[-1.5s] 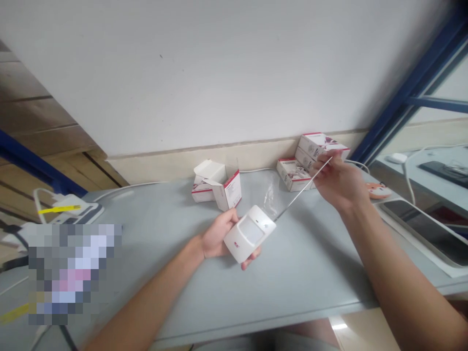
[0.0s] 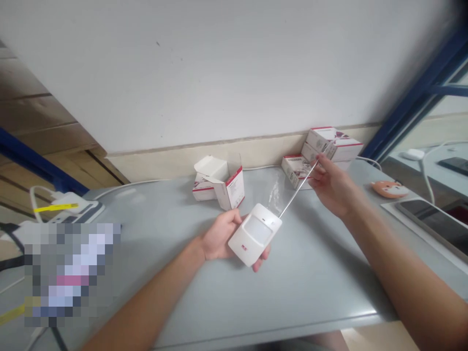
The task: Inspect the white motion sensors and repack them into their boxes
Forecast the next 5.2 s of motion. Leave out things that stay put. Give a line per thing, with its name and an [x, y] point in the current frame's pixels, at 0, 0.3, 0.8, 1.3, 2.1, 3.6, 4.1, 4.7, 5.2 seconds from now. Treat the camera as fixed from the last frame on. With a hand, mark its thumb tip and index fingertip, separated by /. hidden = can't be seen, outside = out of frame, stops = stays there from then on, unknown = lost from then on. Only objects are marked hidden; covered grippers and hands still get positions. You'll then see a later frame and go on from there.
white motion sensor: [255, 235] [255, 233] [254, 233] [254, 232] [249, 224] [256, 222] [258, 223] [259, 204] [266, 208]
clear plastic bag: [276, 195] [276, 195] [276, 195] [276, 195] [276, 195] [285, 187] [279, 192] [272, 177] [275, 191]
left hand: [245, 223]/[268, 239] [244, 222]/[267, 236] [241, 220]/[265, 234] [242, 218]/[263, 233] [240, 215]/[264, 222] [245, 213]/[265, 214] [248, 206]/[270, 210] [261, 207]/[261, 199] [259, 214]/[261, 199]
right hand: [317, 153]/[319, 161] [319, 154]/[323, 157] [323, 152]/[324, 154] [327, 154]/[345, 134] [270, 196]/[265, 197] [304, 168]/[305, 165] [292, 171]/[285, 169] [269, 206]/[260, 200] [275, 222]/[274, 214]

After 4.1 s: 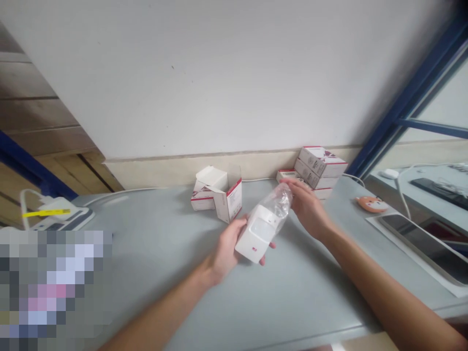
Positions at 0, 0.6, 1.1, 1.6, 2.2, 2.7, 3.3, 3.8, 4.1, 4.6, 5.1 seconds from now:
white motion sensor: [257, 234] [258, 215] [264, 219] [264, 217] [264, 221] [269, 220] [264, 222] [238, 202] [236, 203] [232, 202] [236, 204]
clear plastic bag: [277, 204] [271, 189] [273, 202] [264, 213] [263, 216] [270, 217] [264, 220] [245, 204] [244, 203] [239, 201] [243, 205]
left hand: [247, 217]/[268, 221] [260, 217]/[260, 210] [258, 224]/[260, 210] [264, 230]/[262, 211] [266, 232]/[262, 215] [268, 237]/[263, 221] [270, 241]/[261, 220] [251, 213]/[248, 202] [241, 206]/[236, 186] [237, 204]/[232, 182] [240, 204]/[234, 182]
right hand: [288, 184]/[282, 182] [267, 217]/[258, 211] [272, 233]/[271, 225] [272, 233]/[264, 225] [271, 206]/[276, 206] [287, 190]/[274, 204] [263, 247]/[255, 230] [263, 218]/[257, 212] [270, 206]/[258, 199] [266, 202]/[263, 214] [272, 196]/[271, 204]

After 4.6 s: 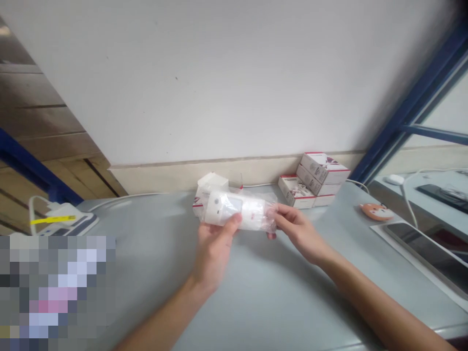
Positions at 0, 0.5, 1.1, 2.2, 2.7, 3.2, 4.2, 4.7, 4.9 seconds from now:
white motion sensor: [234, 211] [238, 212] [245, 213] [251, 219] [266, 230] [253, 220] [254, 215] [245, 234] [247, 239]
clear plastic bag: [241, 211] [244, 214] [245, 213] [248, 219] [265, 231] [252, 220] [253, 215] [243, 230] [248, 235]
left hand: [239, 213]/[234, 190] [242, 214]/[236, 190] [259, 227]/[239, 197] [263, 237]/[225, 202] [248, 237]/[259, 225] [254, 227]/[242, 211] [234, 206]/[245, 230] [233, 203]/[239, 229] [238, 209]/[243, 230]
right hand: [268, 211]/[265, 222] [274, 204]/[273, 212] [271, 210]/[278, 220] [272, 216]/[276, 217] [277, 215]/[280, 212] [281, 206]/[282, 217] [282, 208]/[286, 218] [257, 262]/[257, 221] [247, 279]/[238, 234]

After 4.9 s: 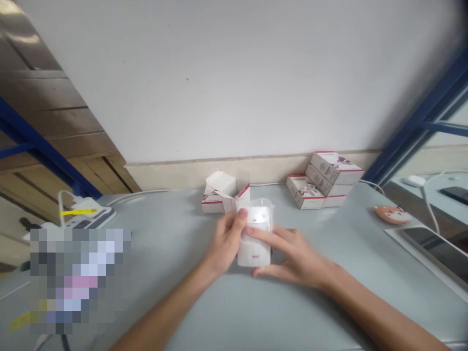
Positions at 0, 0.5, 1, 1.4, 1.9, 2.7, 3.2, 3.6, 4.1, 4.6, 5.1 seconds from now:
white motion sensor: [254, 237] [274, 211] [289, 198] [275, 207] [272, 206] [264, 209] [262, 214] [261, 217] [261, 220] [266, 222] [268, 223]
clear plastic bag: [255, 233] [275, 208] [291, 195] [276, 204] [273, 202] [264, 204] [262, 211] [261, 216] [261, 219] [266, 221] [268, 222]
red and white sensor box: [236, 200] [235, 203] [258, 241] [255, 242] [253, 241] [253, 239] [261, 231] [265, 226] [265, 229] [263, 232] [262, 237]
left hand: [246, 208]/[250, 228] [245, 208]/[214, 187] [250, 246]/[261, 202] [253, 248]/[258, 200] [254, 246]/[255, 198] [251, 231]/[246, 194] [256, 247]/[247, 201] [257, 239]/[247, 207] [259, 239]/[249, 208] [262, 240]/[260, 214] [264, 243]/[262, 218]
right hand: [254, 276]/[246, 232] [266, 247]/[271, 208] [276, 231]/[287, 189] [271, 244]/[271, 195] [275, 239]/[270, 204] [280, 223]/[272, 203] [279, 233]/[262, 226] [308, 194]/[306, 182] [307, 194]/[302, 190] [303, 192]/[295, 193] [280, 209]/[280, 215]

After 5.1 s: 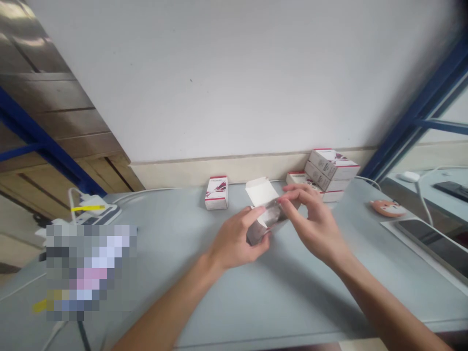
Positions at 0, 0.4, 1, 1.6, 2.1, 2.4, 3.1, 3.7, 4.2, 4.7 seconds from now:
red and white sensor box: [265, 223] [266, 223] [267, 222] [261, 224] [256, 227] [254, 226] [263, 217] stops
small white accessory: hidden hidden [310, 182] [259, 205] [252, 212] hidden hidden hidden hidden hidden
left hand: [266, 233]/[265, 208] [268, 234]/[265, 210] [263, 231]/[257, 206] [262, 232]/[252, 205] [261, 233]/[250, 205] [260, 232]/[249, 203] [257, 226]/[263, 200] [259, 227]/[256, 190] [257, 223]/[249, 196] [257, 222]/[255, 199]
right hand: [281, 201]/[280, 207] [283, 202]/[290, 187] [304, 184]/[303, 179] [274, 205]/[266, 214] [266, 207]/[257, 220] [267, 204]/[253, 213] [282, 178]/[264, 173] [276, 207]/[261, 182] [280, 203]/[267, 199] [272, 201]/[268, 205]

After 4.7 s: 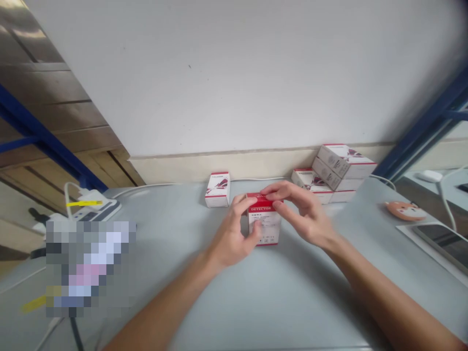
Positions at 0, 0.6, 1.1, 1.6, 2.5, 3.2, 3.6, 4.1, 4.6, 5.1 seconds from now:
red and white sensor box: [264, 220] [239, 198] [209, 172] [205, 179] [200, 188] stops
red and white sensor box: [312, 185] [312, 185] [312, 185] [312, 185] [302, 184] [281, 191] [250, 205] [274, 218] [296, 224] [282, 222]
left hand: [259, 224]/[257, 200] [228, 192]/[216, 185] [212, 180]/[202, 169] unknown
right hand: [276, 202]/[272, 207] [251, 223]/[253, 191] [224, 203]/[204, 192] [277, 194]/[264, 192] [298, 196]/[298, 182] [296, 187]/[275, 188] [275, 214]/[271, 185] [278, 212]/[276, 202] [295, 187]/[290, 191] [295, 207]/[280, 199]

